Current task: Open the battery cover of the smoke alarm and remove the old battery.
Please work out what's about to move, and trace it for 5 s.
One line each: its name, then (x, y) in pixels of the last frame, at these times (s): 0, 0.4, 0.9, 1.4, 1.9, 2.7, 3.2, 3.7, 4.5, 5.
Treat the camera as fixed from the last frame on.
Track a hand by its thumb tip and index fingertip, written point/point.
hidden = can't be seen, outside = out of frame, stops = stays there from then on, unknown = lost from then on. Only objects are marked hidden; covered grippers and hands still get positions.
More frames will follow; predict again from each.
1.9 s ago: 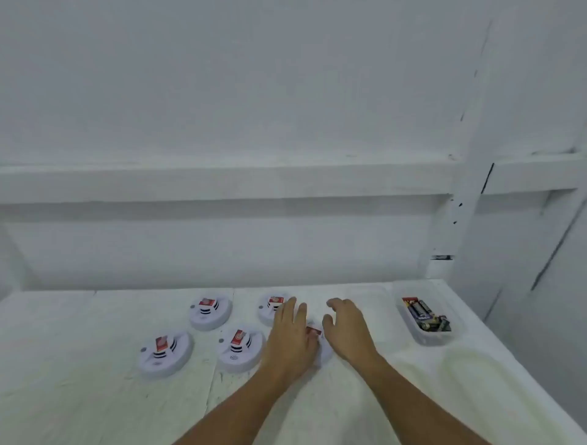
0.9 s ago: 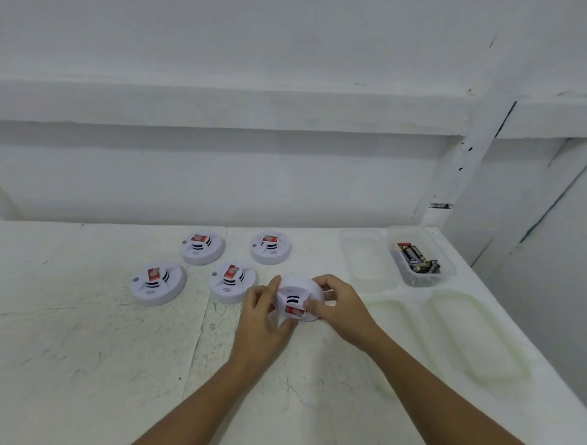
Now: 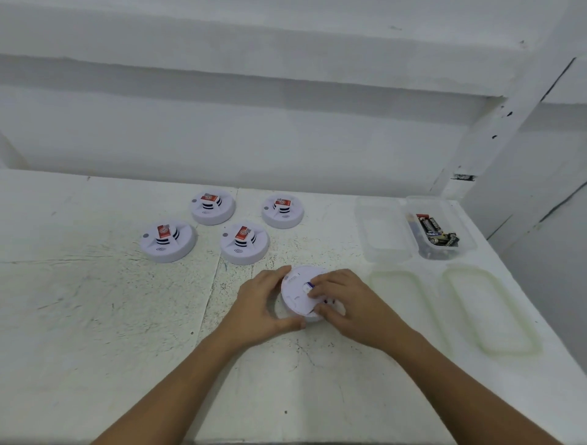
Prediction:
white battery cover plate: (305, 288) (304, 284) (301, 280) (307, 277) (321, 245) (326, 238) stops
blue and yellow battery: hidden hidden hidden hidden (320, 282) (320, 282) (317, 282) (324, 249) (365, 221) (363, 220)
left hand: (312, 324)/(293, 266) (323, 323)/(310, 265) (320, 323)/(307, 263) (318, 322)/(304, 267) (319, 321)/(301, 258) (322, 311)/(304, 257) stops
right hand: (316, 303)/(309, 293) (314, 291)/(309, 288) (316, 289)/(297, 274) (315, 286)/(303, 282) (332, 243)/(322, 231) (322, 246)/(314, 250) (314, 267)/(314, 269) (323, 243)/(322, 238) (364, 214)/(367, 214) (379, 187)/(377, 192)

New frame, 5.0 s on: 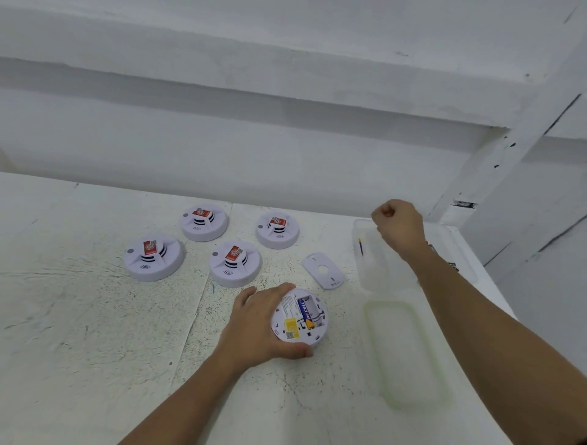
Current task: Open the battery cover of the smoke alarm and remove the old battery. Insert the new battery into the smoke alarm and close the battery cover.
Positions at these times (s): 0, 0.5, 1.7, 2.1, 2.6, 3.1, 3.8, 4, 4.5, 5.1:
blue and yellow battery: (305, 313) (305, 314) (305, 311) (307, 311) (366, 227) (363, 249) stops
right hand: (379, 214)/(377, 219) (310, 316)/(307, 319) (321, 320)/(302, 317) (315, 305)/(299, 310) (368, 223)/(363, 220) (376, 246)/(375, 240) (388, 217)/(382, 223) (437, 225)/(433, 231) (452, 264)/(453, 261) (440, 270)/(440, 267)

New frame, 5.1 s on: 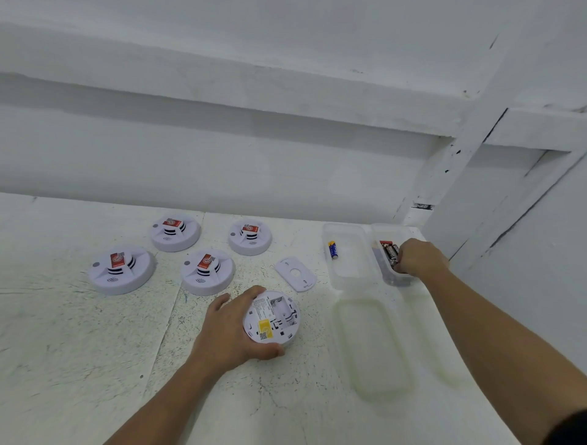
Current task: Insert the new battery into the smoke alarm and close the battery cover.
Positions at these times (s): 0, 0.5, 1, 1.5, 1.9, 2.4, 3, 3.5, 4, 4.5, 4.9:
black and silver battery: (398, 258) (382, 228) (284, 297) (279, 315) stops
right hand: (402, 266)/(402, 263) (382, 221)/(379, 219) (286, 296)/(290, 293) (281, 328)/(275, 312) (282, 326)/(275, 311) (284, 321)/(277, 316) (283, 323)/(275, 317) (284, 320)/(276, 308) (408, 242)/(406, 243) (405, 260)/(405, 260) (402, 254)/(401, 251)

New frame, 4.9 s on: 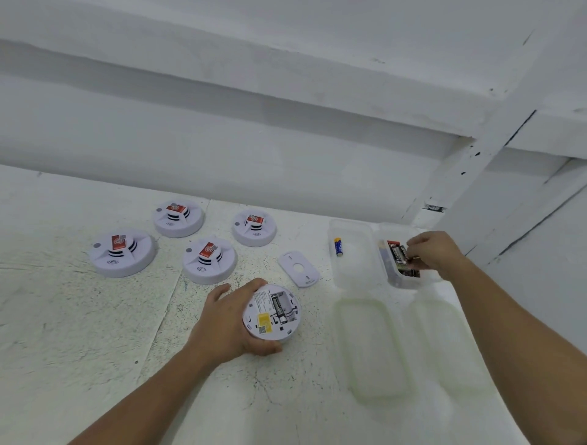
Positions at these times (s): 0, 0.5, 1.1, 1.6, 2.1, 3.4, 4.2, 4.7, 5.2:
white battery cover plate: (298, 269) (298, 269) (298, 269) (298, 269) (298, 269) (298, 269) (291, 259) (271, 272) (269, 310)
black and silver battery: (411, 261) (362, 251) (290, 296) (284, 303) (284, 305) (284, 307) (285, 306) (285, 306) hidden
left hand: (286, 351)/(268, 278) (287, 350)/(270, 280) (287, 350)/(273, 286) (284, 348)/(267, 281) (282, 343)/(263, 281) (281, 346)/(263, 280) (284, 354)/(265, 280) (275, 363)/(263, 291) (265, 356)/(260, 297)
right hand: (410, 256)/(409, 254) (361, 245)/(372, 246) (287, 290)/(295, 284) (281, 295)/(288, 290) (278, 300)/(286, 296) (279, 292)/(284, 303) (288, 268)/(300, 270) (276, 283)/(277, 277) (280, 319)/(274, 311)

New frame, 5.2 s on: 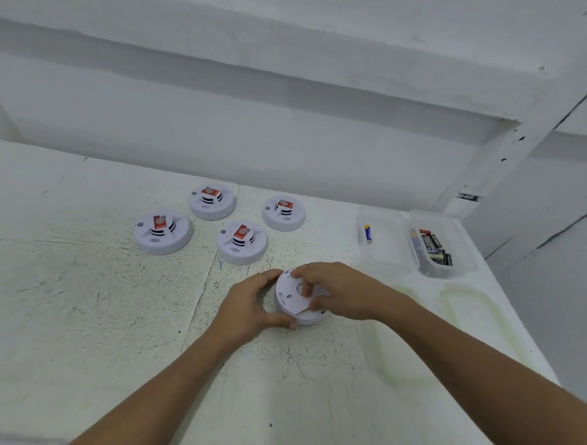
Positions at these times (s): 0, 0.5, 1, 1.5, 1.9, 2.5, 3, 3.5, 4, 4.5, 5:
white round smoke alarm: (302, 296) (301, 294) (300, 293) (300, 292) (301, 292) (304, 292) (296, 272) (291, 276) stops
left hand: (299, 333)/(293, 277) (302, 329)/(294, 268) (302, 331)/(294, 268) (304, 330)/(294, 269) (302, 328)/(295, 271) (301, 301)/(294, 271) (278, 279)/(275, 264) (267, 280)/(269, 253) stops
right hand: (312, 299)/(306, 292) (309, 301)/(284, 289) (303, 301)/(286, 287) (301, 303)/(285, 284) (295, 301)/(284, 280) (311, 317)/(301, 281) (314, 268)/(304, 254) (312, 282)/(306, 264) (311, 283)/(305, 266) (310, 284)/(305, 266) (310, 291)/(303, 267)

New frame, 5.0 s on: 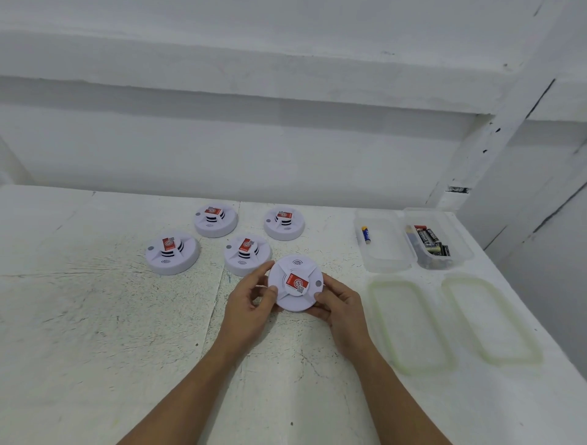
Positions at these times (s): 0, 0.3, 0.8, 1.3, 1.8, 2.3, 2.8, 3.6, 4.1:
white round smoke alarm: (295, 283) (295, 283) (295, 283) (295, 282) (294, 283) (294, 283) (295, 283) (300, 282) (319, 253)
left hand: (274, 288)/(274, 263) (273, 287)/(275, 263) (273, 287)/(275, 263) (273, 288)/(275, 263) (273, 288)/(275, 263) (273, 287)/(274, 262) (274, 287)/(275, 263) (279, 285)/(281, 262) (306, 259)/(301, 245)
right hand: (316, 293)/(307, 271) (316, 293)/(307, 271) (316, 292)/(306, 271) (316, 292)/(307, 272) (315, 292)/(306, 272) (315, 293)/(306, 272) (314, 295)/(304, 274) (317, 285)/(312, 270) (336, 249)/(328, 245)

